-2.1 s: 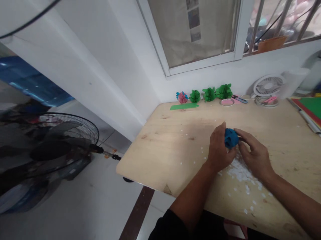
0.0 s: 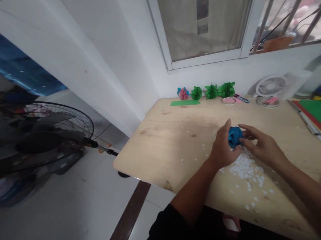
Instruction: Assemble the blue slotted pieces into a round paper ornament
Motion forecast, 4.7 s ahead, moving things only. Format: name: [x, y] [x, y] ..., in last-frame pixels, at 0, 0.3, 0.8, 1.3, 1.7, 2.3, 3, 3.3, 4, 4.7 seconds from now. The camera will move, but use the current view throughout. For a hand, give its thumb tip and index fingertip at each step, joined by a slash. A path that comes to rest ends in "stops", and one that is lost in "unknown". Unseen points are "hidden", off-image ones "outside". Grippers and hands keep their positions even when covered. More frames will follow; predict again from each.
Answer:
left hand: [240, 147]/[229, 121] [231, 140]/[224, 121] [234, 140]/[232, 130] [231, 138]/[230, 133] [230, 138]/[231, 137] [232, 139]/[234, 138] [232, 138]/[233, 137] [236, 140]/[233, 135] [238, 139]/[236, 137] [235, 143]/[230, 131]
right hand: [240, 138]/[237, 127] [244, 138]/[241, 128] [246, 137]/[243, 130] [248, 136]/[244, 130] [249, 135]/[245, 132] [250, 138]/[246, 134] [246, 138]/[245, 135] [246, 138]/[245, 135] [245, 139]/[246, 139] [243, 142]/[243, 136]

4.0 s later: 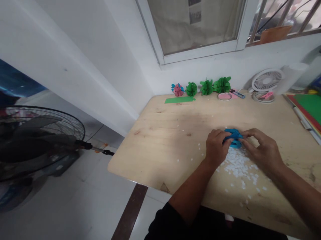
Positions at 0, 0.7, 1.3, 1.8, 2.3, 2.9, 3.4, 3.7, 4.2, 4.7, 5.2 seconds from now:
left hand: [233, 139]/[232, 136] [230, 142]/[225, 131] [225, 140]/[223, 138] [226, 141]/[224, 139] [227, 141]/[225, 138] [227, 139]/[226, 138] [227, 140]/[225, 131] [225, 141]/[224, 134] [224, 141]/[224, 135] stops

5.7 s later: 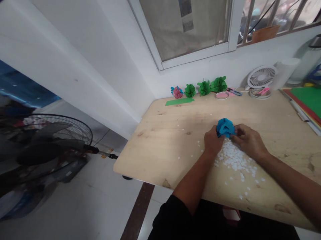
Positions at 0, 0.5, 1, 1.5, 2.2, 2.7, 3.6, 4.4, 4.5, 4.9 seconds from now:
left hand: [224, 136]/[221, 133] [222, 136]/[220, 129] [226, 136]/[218, 122] [230, 138]/[216, 116] [229, 137]/[222, 124] [224, 134]/[222, 128] [228, 131]/[225, 128] [226, 133]/[223, 128] [227, 133]/[224, 129] [229, 132]/[226, 131]
right hand: [231, 135]/[233, 134] [232, 136]/[233, 133] [235, 134]/[235, 127] [232, 136]/[232, 126] [234, 133]/[235, 125] [235, 134]/[233, 125] [234, 135]/[231, 128] stops

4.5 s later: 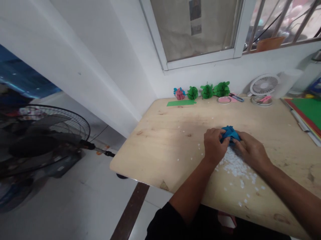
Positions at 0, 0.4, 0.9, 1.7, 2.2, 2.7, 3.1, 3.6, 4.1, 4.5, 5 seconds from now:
left hand: [228, 138]/[226, 134] [230, 137]/[227, 136] [231, 138]/[226, 135] [226, 144]/[221, 143] [224, 143]/[220, 142] [230, 145]/[222, 143] [231, 146]/[224, 148] [231, 147]/[226, 146] [235, 149]/[229, 147] [236, 150]/[232, 146] [234, 145]/[234, 137]
right hand: [234, 141]/[230, 133] [234, 141]/[230, 133] [234, 141]/[232, 132] [234, 142]/[232, 134] [234, 143]/[231, 137] [236, 141]/[234, 132] [238, 140]/[237, 130] [238, 137]/[238, 127] [243, 134]/[240, 128] [242, 135]/[241, 127] [237, 140]/[238, 136]

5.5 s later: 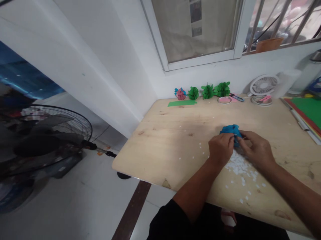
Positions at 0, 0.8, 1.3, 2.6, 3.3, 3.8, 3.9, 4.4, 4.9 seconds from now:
right hand: [238, 139]/[235, 133] [236, 140]/[231, 136] [235, 140]/[232, 135] [239, 136]/[236, 133] [243, 133]/[241, 129] [240, 135]/[236, 136] [239, 136]/[234, 136] stops

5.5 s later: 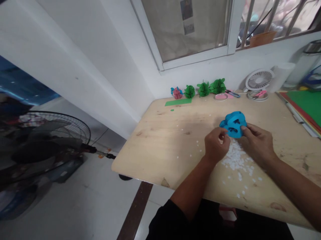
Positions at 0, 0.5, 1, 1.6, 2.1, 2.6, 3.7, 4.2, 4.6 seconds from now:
blue slotted paper ornament: [234, 125] [232, 126] [229, 128] [226, 127] [227, 133] [225, 136] [230, 139] [230, 136] [230, 135]
left hand: [225, 136]/[227, 134] [222, 133]/[224, 131] [225, 135]/[228, 134] [225, 136]/[229, 133] [220, 131]/[218, 118] [223, 134]/[225, 122] [231, 137]/[233, 127] [229, 139]/[227, 123] [224, 134]/[220, 124]
right hand: [240, 127]/[238, 124] [238, 129]/[235, 126] [234, 131]/[230, 127] [230, 135]/[228, 129] [233, 134]/[229, 129] [231, 137]/[227, 132] [232, 136]/[226, 134] [233, 135]/[229, 129] [233, 137]/[228, 128]

